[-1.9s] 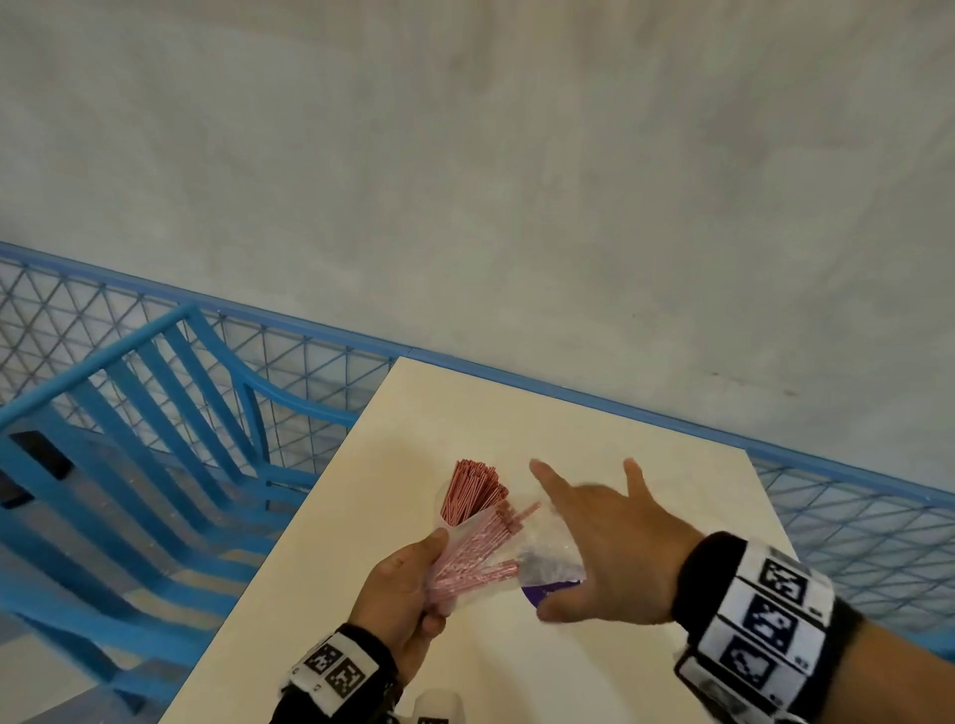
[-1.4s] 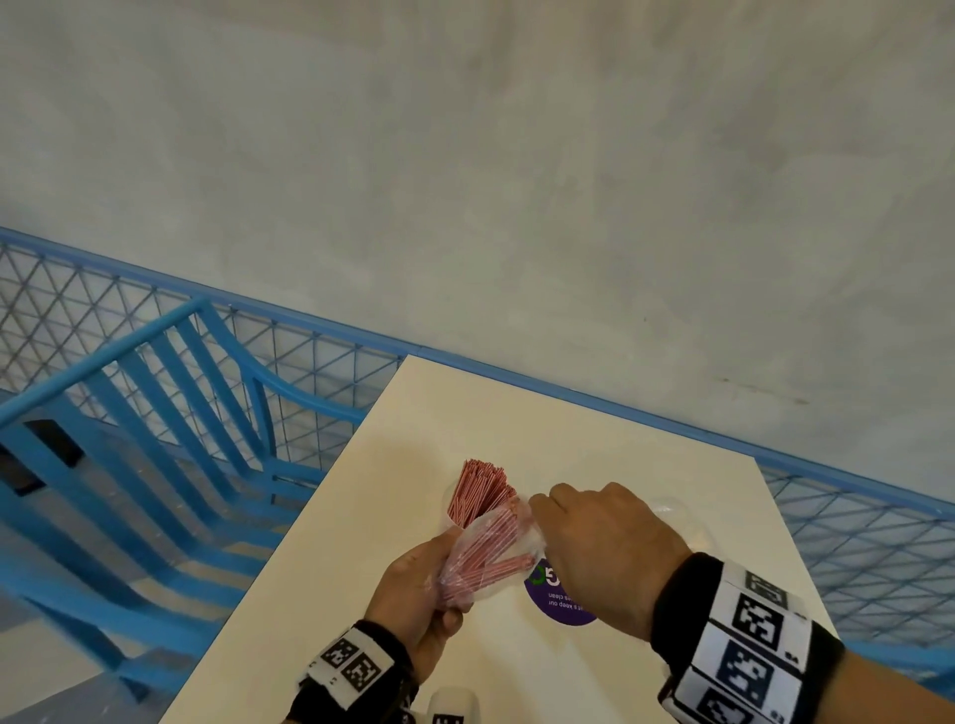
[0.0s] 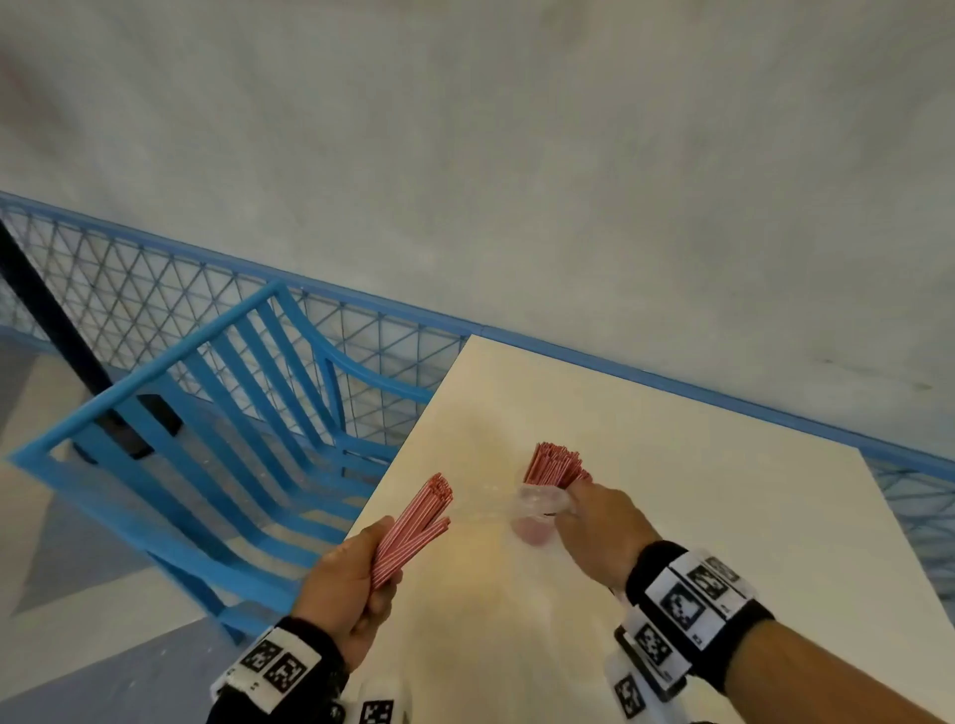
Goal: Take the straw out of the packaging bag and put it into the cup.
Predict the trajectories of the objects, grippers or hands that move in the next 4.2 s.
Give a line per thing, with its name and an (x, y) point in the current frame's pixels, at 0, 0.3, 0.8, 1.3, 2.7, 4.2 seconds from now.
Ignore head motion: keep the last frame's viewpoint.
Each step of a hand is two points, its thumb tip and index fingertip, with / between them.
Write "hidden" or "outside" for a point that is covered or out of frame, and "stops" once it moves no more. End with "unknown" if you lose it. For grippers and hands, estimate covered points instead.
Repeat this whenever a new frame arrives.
small clear plastic bag: (504, 503) (418, 532) stops
bundle of red striped straws: (409, 533) (401, 541) (447, 528) (599, 572) (729, 568) (619, 580)
left hand: (385, 522)/(409, 542) (371, 523)/(393, 552) (416, 511)/(434, 544) (574, 550)/(601, 580) (657, 531)/(745, 569) (611, 587)/(590, 561)
right hand: (562, 507)/(565, 522) (480, 556)/(486, 543) (468, 577)/(484, 530) (606, 498)/(625, 516) (665, 552)/(729, 590) (655, 574)/(668, 583)

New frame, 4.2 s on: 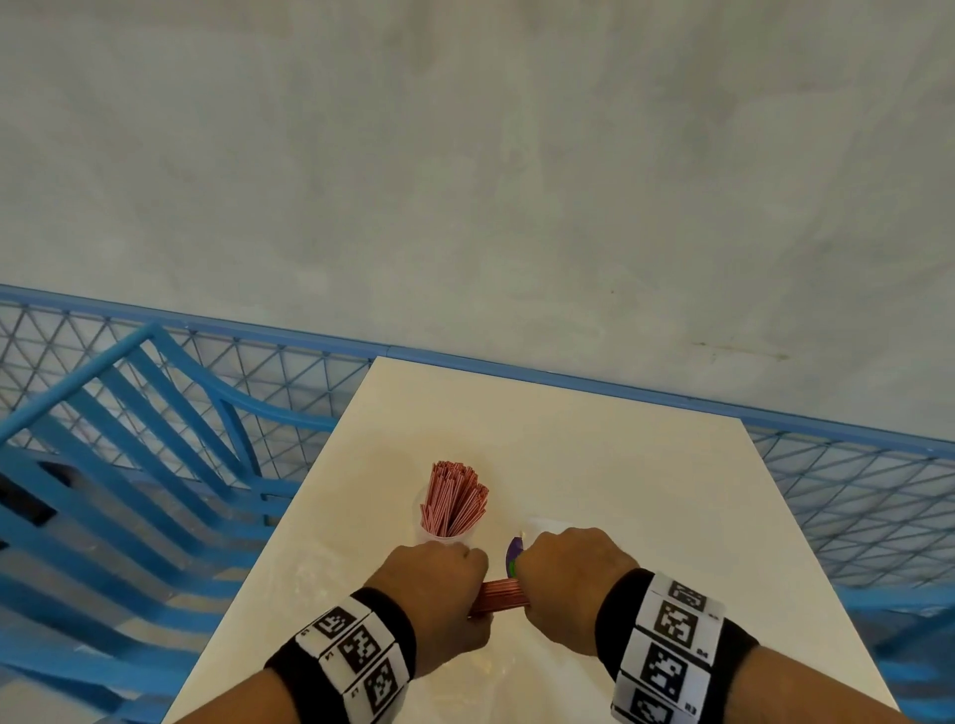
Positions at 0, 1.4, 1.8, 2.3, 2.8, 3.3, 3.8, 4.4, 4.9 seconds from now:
bundle of red striped straws: (501, 596) (515, 568) (502, 567) (478, 551) (472, 531) (473, 483) (449, 506) (439, 493) (456, 499)
left hand: (493, 605)/(476, 581) (520, 585)/(496, 606) (506, 581)/(476, 611) (490, 565)/(472, 589) (488, 538)/(474, 559) (434, 521)/(440, 495) (397, 517)/(413, 510) (386, 530)/(398, 521) (382, 607)/(400, 585)
right hand: (534, 583)/(548, 590) (514, 475)/(488, 486) (498, 507)/(500, 490) (461, 499)/(461, 521) (456, 474)/(466, 499) (458, 437)/(470, 458) (431, 466)/(449, 473) (407, 492)/(432, 478) (457, 646)/(503, 643)

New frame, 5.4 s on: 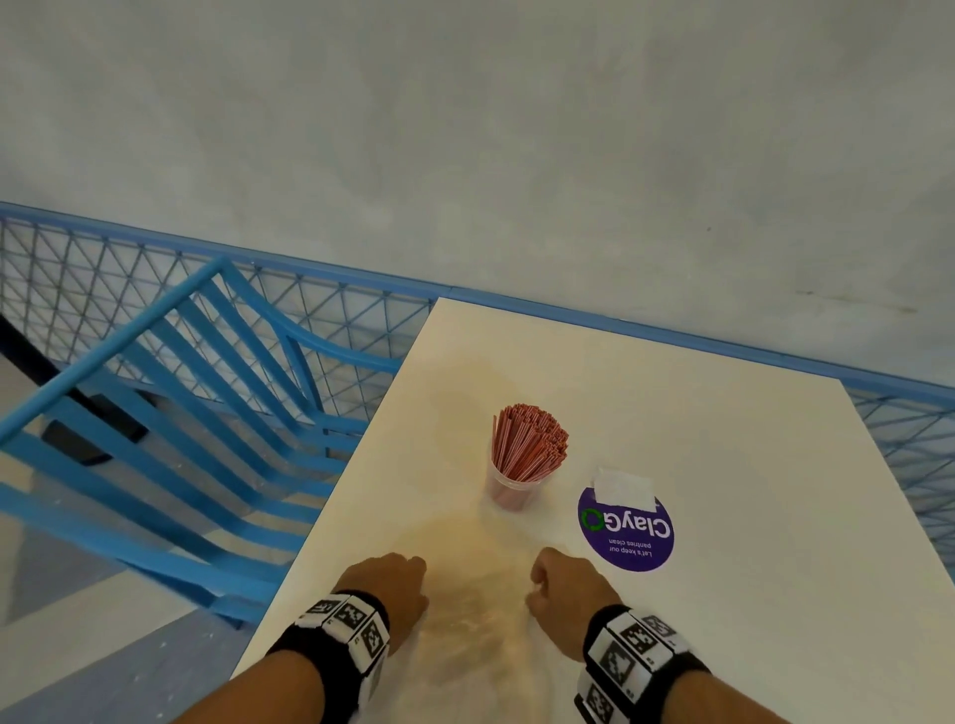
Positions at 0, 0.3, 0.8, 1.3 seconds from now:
large clear plastic bag: (475, 620) (412, 635) (345, 614) (358, 596)
left hand: (424, 585)/(412, 571) (375, 591)/(366, 596) (338, 566)/(327, 569) (365, 595)/(368, 561)
right hand: (530, 592)/(536, 584) (466, 603)/(465, 579) (401, 595)/(402, 564) (398, 592)/(396, 560)

